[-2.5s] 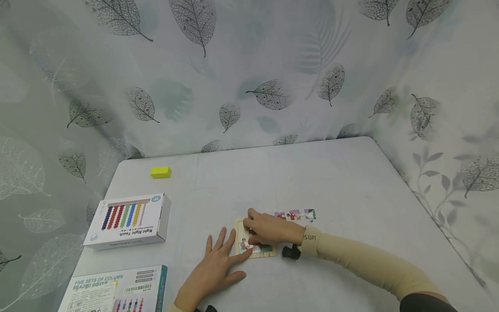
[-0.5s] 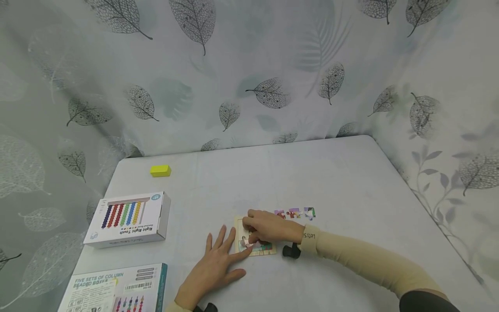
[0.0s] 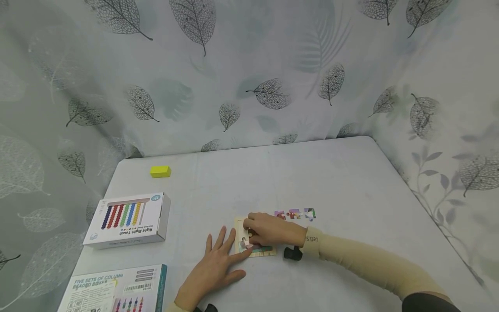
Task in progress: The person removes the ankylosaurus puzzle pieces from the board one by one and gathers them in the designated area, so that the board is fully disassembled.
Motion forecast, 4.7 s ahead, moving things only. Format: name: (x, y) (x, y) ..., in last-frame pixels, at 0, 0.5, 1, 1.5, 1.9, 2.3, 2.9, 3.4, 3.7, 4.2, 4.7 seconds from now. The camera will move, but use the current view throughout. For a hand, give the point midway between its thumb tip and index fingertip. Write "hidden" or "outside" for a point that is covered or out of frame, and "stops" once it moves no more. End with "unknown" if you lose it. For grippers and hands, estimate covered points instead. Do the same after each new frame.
red cross-shaped puzzle piece: (252, 233) (252, 233) (250, 236) (254, 239) (253, 236) (256, 232) (271, 232) (281, 230) (290, 230) (298, 231) (298, 231)
right hand: (250, 236) (252, 236) (253, 241) (256, 244) (254, 238) (258, 233) (274, 233) (282, 227) (291, 225) (301, 227) (301, 225)

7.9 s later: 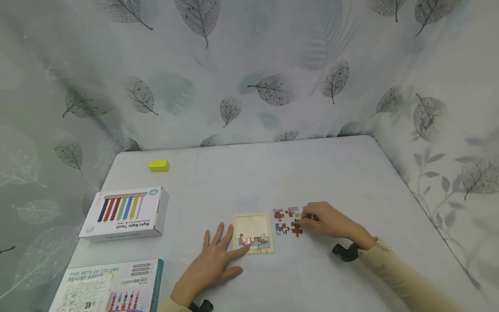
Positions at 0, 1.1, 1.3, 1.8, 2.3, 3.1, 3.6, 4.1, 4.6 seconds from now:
right hand: (303, 225) (316, 225) (316, 225) (317, 225) (305, 222) (250, 236) (244, 240) stops

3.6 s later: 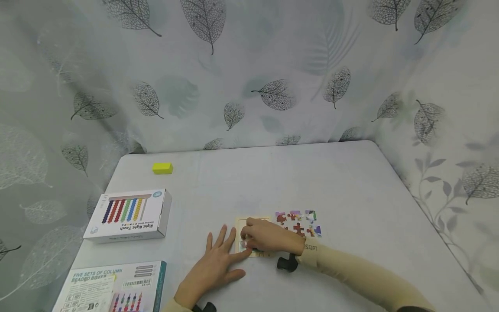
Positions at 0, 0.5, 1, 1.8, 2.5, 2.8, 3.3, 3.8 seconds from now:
green and red corner puzzle piece: (245, 244) (244, 244) (244, 245) (246, 244) (247, 241) (259, 234) (282, 238) (287, 251)
right hand: (246, 242) (245, 243) (246, 242) (249, 243) (252, 237) (262, 229) (286, 234) (291, 244)

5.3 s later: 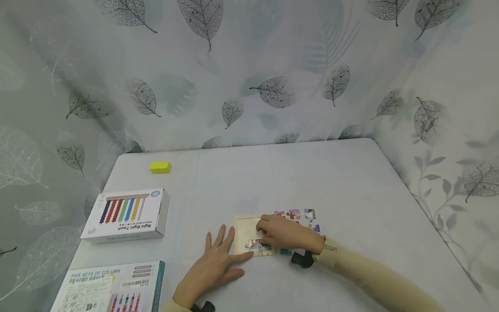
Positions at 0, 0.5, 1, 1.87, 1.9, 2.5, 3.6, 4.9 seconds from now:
red and green edge puzzle piece: (254, 245) (252, 246) (252, 245) (251, 241) (251, 240) (283, 239) (300, 249) (301, 250)
right hand: (262, 237) (252, 244) (251, 245) (252, 241) (252, 240) (286, 243) (302, 249) (275, 234)

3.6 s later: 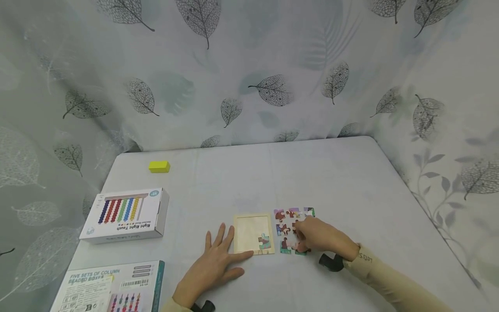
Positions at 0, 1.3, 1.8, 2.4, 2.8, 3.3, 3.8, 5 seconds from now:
teal corner puzzle piece: (264, 243) (264, 243) (262, 241) (263, 241) (263, 242) (278, 236) (305, 242) (319, 247)
right hand: (302, 247) (275, 233) (261, 240) (262, 244) (263, 242) (278, 239) (306, 239) (317, 242)

